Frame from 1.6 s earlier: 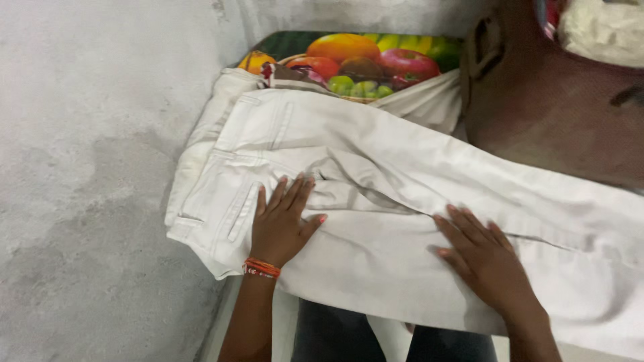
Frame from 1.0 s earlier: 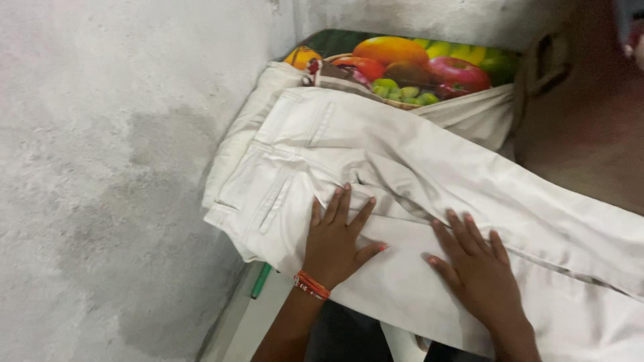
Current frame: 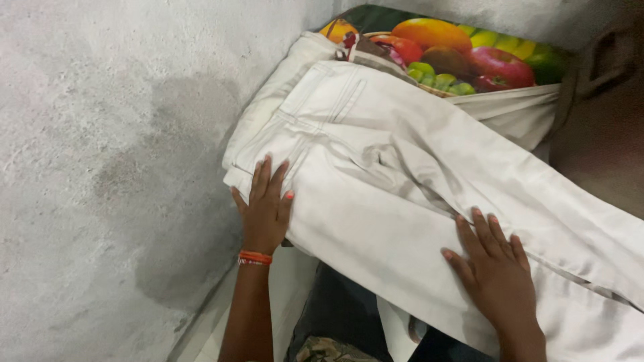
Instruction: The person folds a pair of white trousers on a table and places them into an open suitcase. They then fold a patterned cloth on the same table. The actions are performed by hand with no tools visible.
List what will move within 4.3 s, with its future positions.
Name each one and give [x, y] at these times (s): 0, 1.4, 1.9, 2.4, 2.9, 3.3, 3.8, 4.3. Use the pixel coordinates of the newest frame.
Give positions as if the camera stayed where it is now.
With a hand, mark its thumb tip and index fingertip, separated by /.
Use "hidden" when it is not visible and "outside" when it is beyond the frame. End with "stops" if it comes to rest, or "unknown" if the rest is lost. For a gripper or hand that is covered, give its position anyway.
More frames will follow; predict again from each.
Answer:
white trousers: [428, 206] [447, 216] [452, 183] [458, 180] [420, 184] [454, 194] [466, 219] [466, 219]
left hand: [293, 190]/[284, 165] [241, 135]/[243, 145] [324, 127]/[300, 106] [306, 118]/[275, 113] [249, 64]/[216, 50] [353, 174]/[338, 135] [374, 233]/[404, 191] [379, 244]/[410, 202]
right hand: [447, 254]/[461, 218] [615, 326]/[632, 313] [585, 204]/[606, 211] [507, 267]/[504, 231] [530, 287]/[525, 249] [557, 271]/[561, 243] [549, 312]/[569, 280] outside/[637, 338]

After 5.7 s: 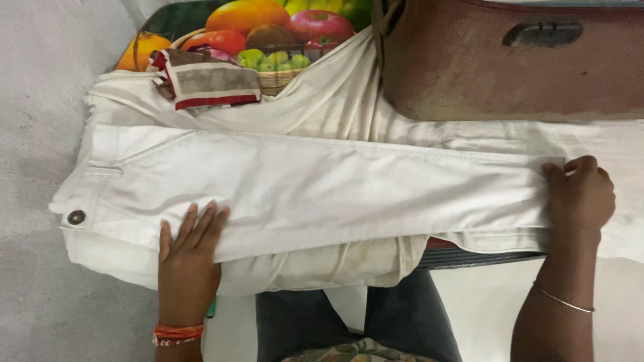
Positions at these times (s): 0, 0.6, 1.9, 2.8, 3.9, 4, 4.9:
left hand: [204, 250]/[225, 209] [215, 262]/[230, 211] [163, 164]/[138, 140] [173, 150]/[154, 128] [343, 198]/[326, 158] stops
right hand: [548, 167]/[572, 174] [497, 204]/[518, 176] [426, 196]/[430, 164] [423, 198]/[426, 166] [480, 193]/[491, 159] [486, 191]/[498, 161] [534, 196]/[559, 188]

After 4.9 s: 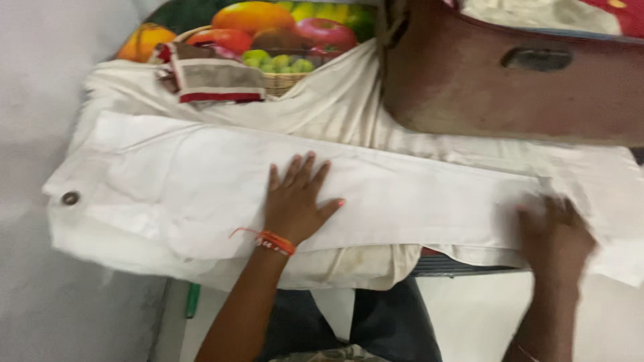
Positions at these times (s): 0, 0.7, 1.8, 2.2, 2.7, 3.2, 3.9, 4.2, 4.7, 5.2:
white trousers: [312, 196] [309, 200] [261, 183] [231, 188] [193, 191] stops
left hand: [342, 201]/[325, 161] [342, 194]/[325, 161] [234, 142]/[212, 101] [136, 133]/[128, 100] [136, 150]/[106, 106] [159, 172]/[132, 142] [258, 161]/[246, 123] [320, 150]/[304, 146] [320, 139]/[312, 110] [173, 178]/[135, 144]
right hand: [524, 209]/[547, 203] [455, 173]/[472, 161] [372, 230]/[365, 208] [328, 248]/[302, 227] [288, 276]/[272, 245] [271, 238]/[273, 188] [275, 237]/[278, 189] [271, 240]/[275, 189] [273, 241]/[278, 191] [272, 244]/[276, 194]

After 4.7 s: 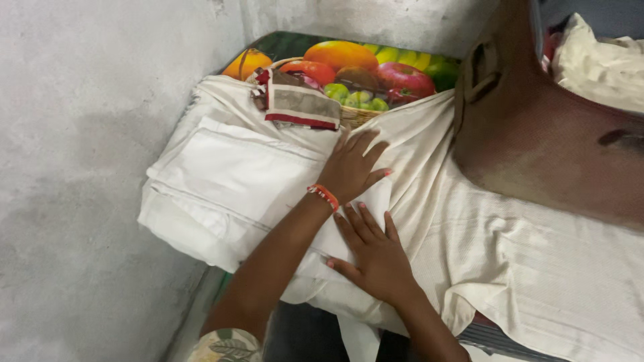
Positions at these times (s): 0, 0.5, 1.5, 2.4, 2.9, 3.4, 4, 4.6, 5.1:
white trousers: [272, 194] [272, 194] [272, 194] [272, 194] [272, 194] [265, 204] [404, 262] [407, 254] [404, 261]
cream fringed cloth: [423, 211] [423, 211] [423, 211] [423, 211] [423, 211] [423, 211] [424, 190] [422, 183] [434, 192]
left hand: [392, 172]/[389, 143] [248, 180]/[223, 143] [333, 218]/[316, 173] [329, 213]/[316, 177] [329, 210]/[317, 178] [327, 208]/[318, 178] [286, 256]/[269, 213] [229, 193]/[217, 171] [404, 276]/[390, 221]
right hand: [327, 261]/[341, 213] [326, 264]/[339, 216] [325, 262]/[337, 216] [345, 275]/[351, 233] [382, 208]/[394, 190] [352, 219]/[363, 206] [522, 294]/[533, 295] [528, 274]/[543, 266] [412, 284]/[426, 240]

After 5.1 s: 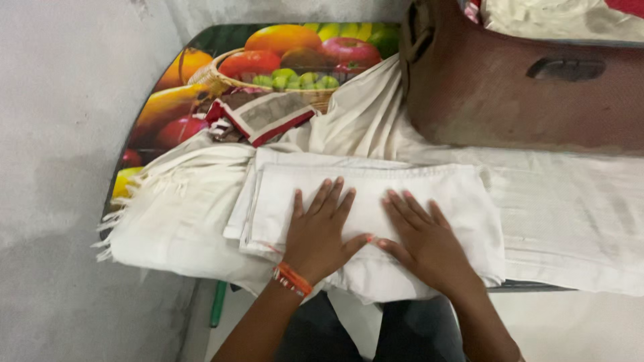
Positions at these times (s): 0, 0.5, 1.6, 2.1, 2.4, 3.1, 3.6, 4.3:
white trousers: [370, 221] [370, 221] [370, 221] [360, 224] [362, 218] [391, 224] [421, 214] [433, 215]
left hand: [372, 236]/[350, 189] [368, 238]/[347, 190] [275, 221]/[238, 197] [259, 207]/[221, 215] [259, 203]/[226, 204] [338, 170]/[330, 146] [438, 286]/[412, 184] [411, 279]/[418, 207]
right hand: [383, 243]/[389, 200] [421, 222]/[442, 181] [338, 242]/[354, 194] [391, 190]/[366, 172] [383, 190]/[367, 171] [403, 187]/[371, 171] [442, 190]/[398, 177] [476, 204]/[489, 163]

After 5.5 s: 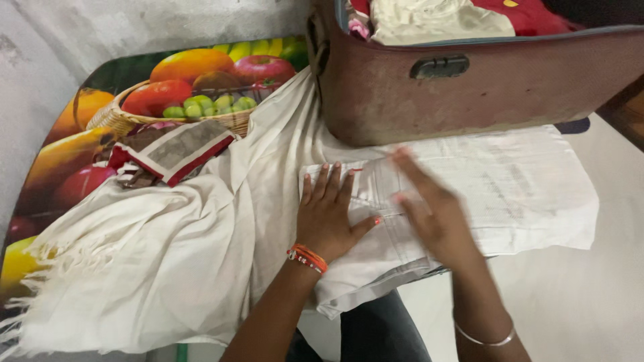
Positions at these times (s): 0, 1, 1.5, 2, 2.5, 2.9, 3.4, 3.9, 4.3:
white trousers: [367, 231] [378, 223] [465, 203] outside [519, 4] outside outside outside outside
left hand: [377, 220]/[348, 170] [341, 215]/[313, 207] [412, 212]/[412, 177] outside [502, 73]/[494, 37] [500, 73]/[498, 33] [510, 76]/[523, 39] [523, 47]/[532, 33] [467, 50]/[481, 38]
right hand: [392, 199]/[398, 161] [352, 303]/[356, 230] [391, 251]/[398, 225] outside [494, 45]/[502, 21] [511, 47]/[513, 28] [501, 21]/[497, 4] [515, 49]/[506, 48] outside

